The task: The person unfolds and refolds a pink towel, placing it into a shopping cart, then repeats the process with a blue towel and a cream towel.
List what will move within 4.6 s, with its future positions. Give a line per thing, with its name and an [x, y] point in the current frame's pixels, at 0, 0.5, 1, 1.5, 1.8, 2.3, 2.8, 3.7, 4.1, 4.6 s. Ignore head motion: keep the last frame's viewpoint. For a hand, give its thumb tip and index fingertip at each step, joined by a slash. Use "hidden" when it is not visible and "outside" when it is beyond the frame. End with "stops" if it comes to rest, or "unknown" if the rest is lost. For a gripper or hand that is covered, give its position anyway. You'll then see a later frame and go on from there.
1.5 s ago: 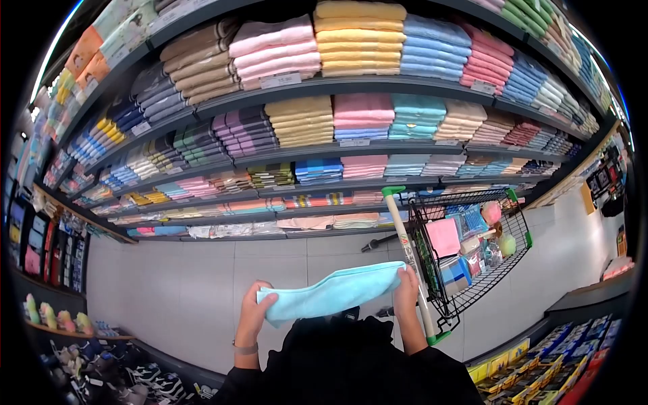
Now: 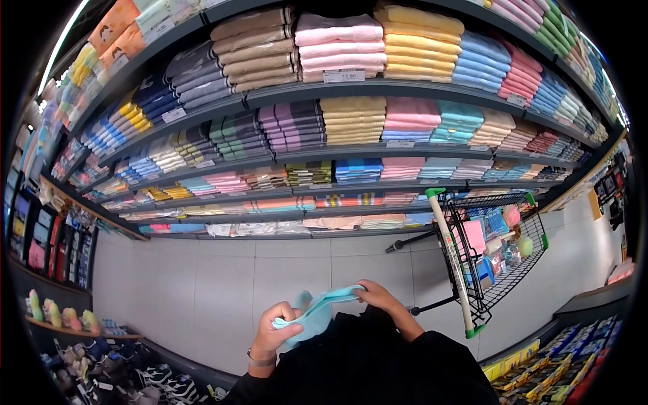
light blue towel: [316, 314] [338, 304] [333, 300] [336, 291] [339, 291] [338, 295] [331, 293] [332, 274] [331, 286] [338, 285]
left hand: [302, 328]/[285, 326] [310, 326]/[295, 327] [294, 318]/[283, 315] [301, 316]/[287, 314] [304, 315]/[289, 313] [305, 313]/[289, 312] [299, 309]/[285, 310] [326, 292]/[315, 294] [333, 299]/[328, 293] [329, 303]/[336, 289]
right hand: [355, 290]/[353, 290] [385, 264]/[378, 261] [387, 267]/[381, 263] [390, 258]/[386, 253] [392, 258]/[387, 256] [394, 263]/[388, 262] [390, 260]/[384, 258] [323, 317]/[322, 293] [328, 312]/[328, 288] [344, 294]/[336, 276]

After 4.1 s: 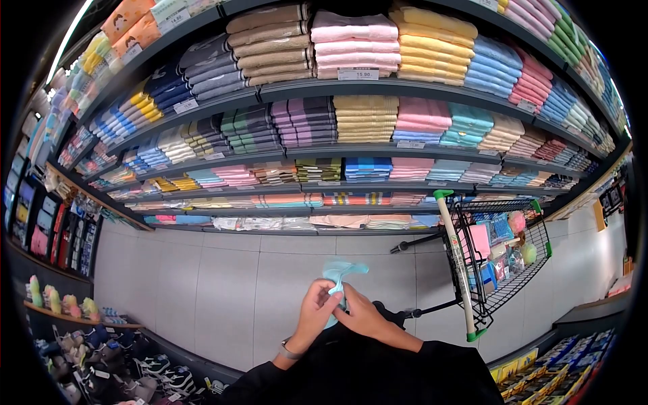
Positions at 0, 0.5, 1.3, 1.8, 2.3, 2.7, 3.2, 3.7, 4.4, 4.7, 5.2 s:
light blue towel: [338, 281] [345, 281] [359, 256] [358, 243] [344, 239] [347, 255] [356, 257] [346, 254] [352, 263] [358, 263] [361, 270]
left hand: [340, 295]/[335, 288] [336, 299]/[343, 285] [309, 263]/[307, 259] [263, 238]/[262, 236] [255, 254]/[252, 250] [258, 256]/[256, 248] [359, 274]/[343, 241] [350, 272]/[342, 243] [294, 267]/[295, 257] [245, 275]/[248, 266] [267, 279]/[267, 279]
right hand: [333, 308]/[335, 284] [351, 290]/[344, 272] [406, 226]/[400, 223] [421, 224]/[414, 216] [422, 201]/[414, 200] [428, 205]/[416, 205] [358, 251]/[351, 254] [353, 262]/[346, 264] [413, 241]/[403, 241] [471, 229]/[462, 228] [461, 223]/[452, 224]

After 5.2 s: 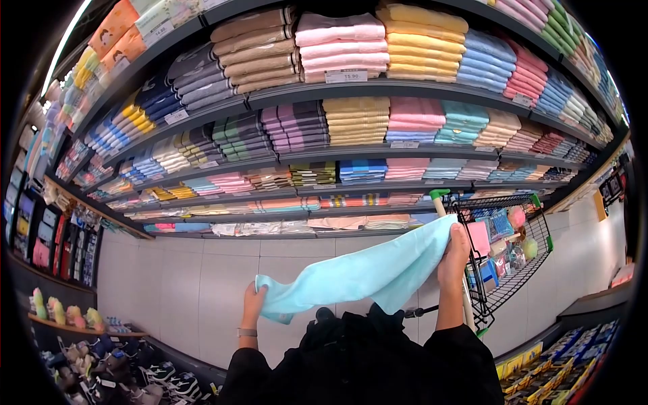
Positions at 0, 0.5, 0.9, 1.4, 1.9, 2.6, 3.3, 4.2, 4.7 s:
light blue towel: [356, 275] [351, 274] [327, 270] [318, 288] [340, 299] [348, 295] [346, 294] [353, 280] [355, 275]
left hand: [264, 286]/[264, 286] [258, 268]/[261, 269] [268, 257]/[272, 256] [329, 282]/[333, 276] [341, 302]/[345, 293] [344, 304]/[342, 290] [322, 293]/[326, 289] [330, 284]/[328, 281] [323, 285]/[322, 281]
right hand: [456, 225]/[447, 227] [451, 231]/[443, 234] [428, 238]/[420, 235] [341, 291]/[335, 264] [333, 309]/[327, 297] [352, 289]/[347, 286] [359, 290]/[351, 283] [371, 262]/[365, 261] [377, 257]/[370, 255]

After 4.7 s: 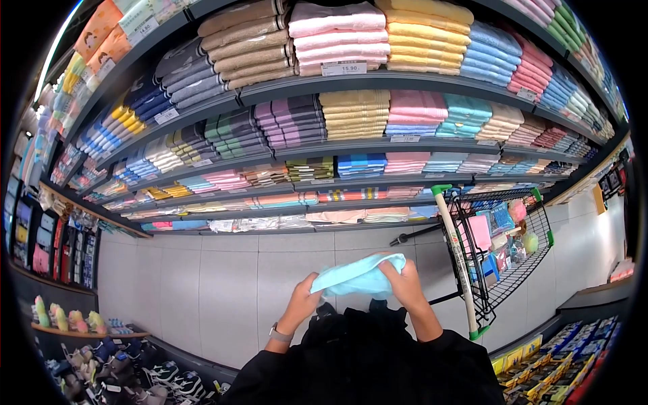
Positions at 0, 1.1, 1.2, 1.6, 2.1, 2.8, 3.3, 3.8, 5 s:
light blue towel: [356, 279] [343, 286] [343, 287] [335, 284] [326, 287] [332, 288] [328, 292] [337, 279] [315, 309]
left hand: [324, 288]/[323, 284] [351, 300]/[350, 285] [348, 297]/[347, 285] [335, 293]/[336, 281] [322, 292]/[325, 279] [332, 293]/[333, 281] [323, 295]/[325, 280] [325, 293]/[329, 282] [331, 308]/[330, 288]
right hand: [380, 263]/[372, 259] [343, 282]/[342, 281] [344, 281]/[342, 279] [343, 290]/[343, 277] [340, 305]/[338, 293] [337, 313]/[339, 305] [336, 311]/[338, 309] [347, 300]/[344, 297] [340, 333]/[314, 322]

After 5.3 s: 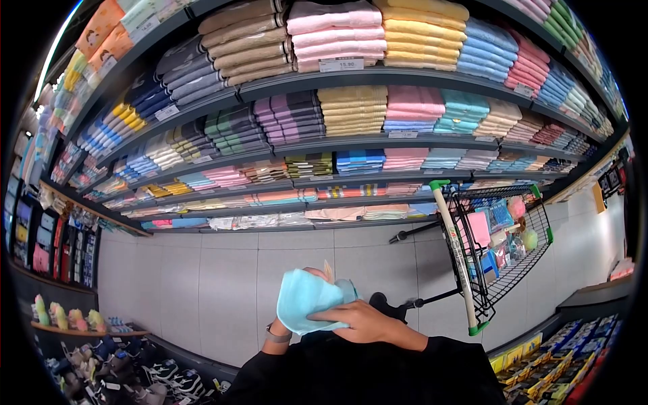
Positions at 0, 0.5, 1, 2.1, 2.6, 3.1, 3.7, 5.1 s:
light blue towel: [313, 301] [314, 298] [314, 294] [356, 278] [352, 291] [357, 288] [350, 274] [347, 277]
left hand: [324, 295]/[324, 280] [319, 288]/[326, 281] [317, 284]/[324, 279] [321, 281]/[324, 279] [326, 295]/[330, 289] [323, 299]/[319, 297] [291, 277]/[291, 270] [297, 280]/[297, 263]
right hand: [336, 328]/[311, 316] [335, 327]/[313, 315] [331, 322]/[312, 310] [387, 267]/[380, 263] [375, 279]/[369, 278] [388, 273]/[379, 269] [395, 264]/[388, 257] [354, 274]/[352, 281]

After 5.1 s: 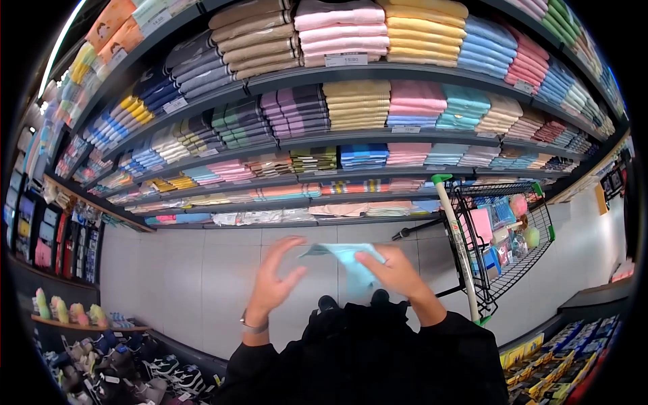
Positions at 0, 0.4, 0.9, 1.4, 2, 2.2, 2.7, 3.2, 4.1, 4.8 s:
light blue towel: [351, 260] [338, 281] [286, 281] [289, 250] [349, 293] [408, 282] [420, 284] [333, 247] [355, 283] [360, 270]
left hand: [302, 263]/[302, 245] [326, 269]/[330, 264] [216, 254]/[217, 253] [156, 220]/[159, 215] outside outside outside [200, 252]/[205, 248] [348, 274]/[345, 270] [358, 272]/[359, 262]
right hand: [358, 256]/[356, 265] [335, 279]/[337, 279] [356, 285]/[357, 280] [407, 244]/[411, 239] [442, 187]/[442, 182] [443, 170]/[442, 166] [464, 160]/[457, 158] [453, 199]/[453, 199] [355, 270]/[350, 271] [362, 270]/[360, 272]

